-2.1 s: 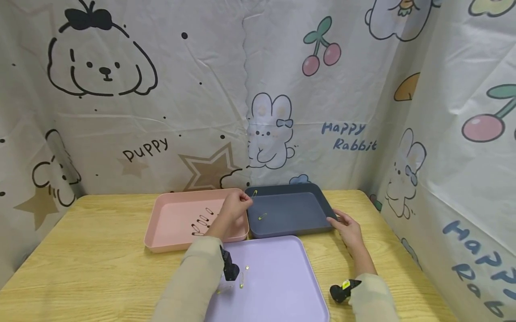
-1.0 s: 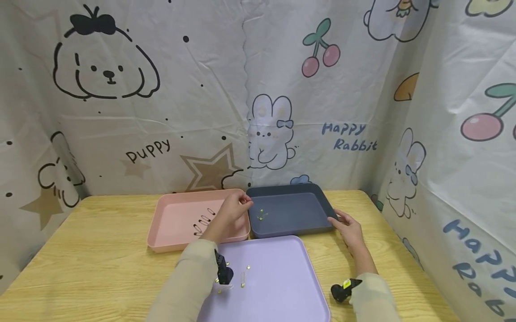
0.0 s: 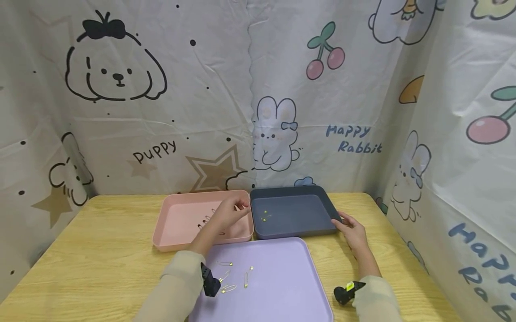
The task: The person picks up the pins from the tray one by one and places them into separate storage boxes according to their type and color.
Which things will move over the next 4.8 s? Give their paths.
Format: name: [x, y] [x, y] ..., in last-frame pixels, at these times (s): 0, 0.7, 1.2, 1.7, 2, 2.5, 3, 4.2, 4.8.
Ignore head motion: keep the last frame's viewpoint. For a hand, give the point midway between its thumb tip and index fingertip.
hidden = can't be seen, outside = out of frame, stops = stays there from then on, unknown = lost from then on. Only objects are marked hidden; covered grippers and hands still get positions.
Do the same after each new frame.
gold safety pin: hidden [206, 281] [206, 281] [206, 281] [206, 281] [206, 281] [207, 282] [210, 266] [238, 218]
left hand: [249, 207] [237, 219] [227, 231] [211, 251] [206, 269] [206, 275] [205, 276] [212, 251] [231, 221]

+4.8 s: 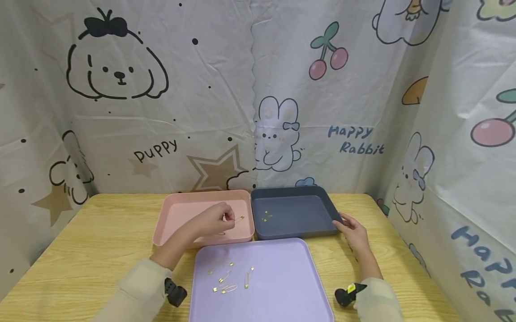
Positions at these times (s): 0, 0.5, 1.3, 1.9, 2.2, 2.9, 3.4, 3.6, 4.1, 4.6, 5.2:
gold safety pin: [239, 218] [260, 204] [276, 199] [278, 206] [280, 207] [279, 208] [277, 219] stops
left hand: [232, 222] [254, 207] [272, 204] [274, 210] [275, 211] [274, 212] [274, 209] [276, 207] [271, 208] [261, 217] [246, 233]

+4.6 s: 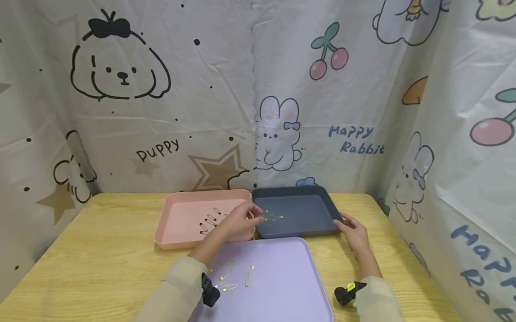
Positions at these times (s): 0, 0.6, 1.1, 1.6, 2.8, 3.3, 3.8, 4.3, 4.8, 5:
gold safety pin: [223, 285] [223, 285] [223, 285] [223, 285] [227, 262] [245, 235] [269, 219] [286, 209] [293, 211] [291, 213]
left hand: [262, 215] [246, 232] [229, 251] [218, 279] [220, 259] [239, 236] [260, 220] [279, 211] [287, 213] [285, 216]

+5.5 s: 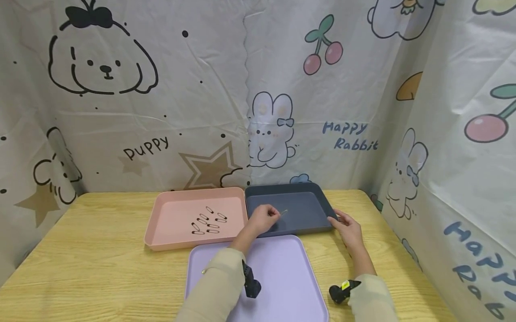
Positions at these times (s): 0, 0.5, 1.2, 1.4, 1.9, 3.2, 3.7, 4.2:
gold safety pin: [284, 212] [284, 213] [281, 224] stops
left hand: [278, 215] [278, 216] [278, 207] [278, 207] [272, 208] [243, 227] [227, 241] [209, 257]

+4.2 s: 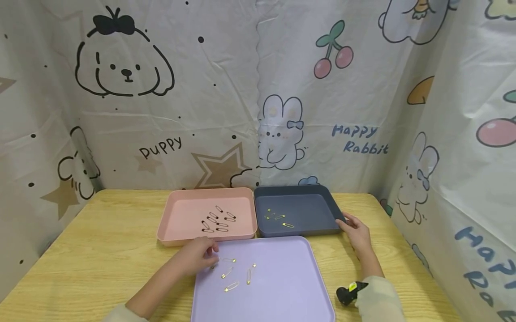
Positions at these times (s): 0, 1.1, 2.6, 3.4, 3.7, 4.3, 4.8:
gold safety pin: hidden [219, 266] [240, 223] [259, 199] [266, 195] [272, 195] [271, 196]
left hand: [219, 254] [213, 262] [234, 226] [251, 202] [258, 199] [265, 200] [265, 201]

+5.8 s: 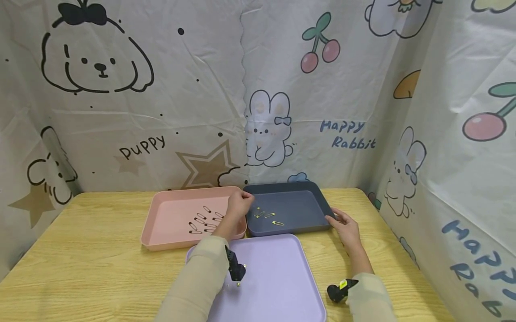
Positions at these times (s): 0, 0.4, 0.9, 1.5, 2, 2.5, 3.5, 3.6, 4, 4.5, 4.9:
left hand: [252, 197] [250, 197] [246, 203] [237, 214] [229, 227] [217, 237] [210, 276] stops

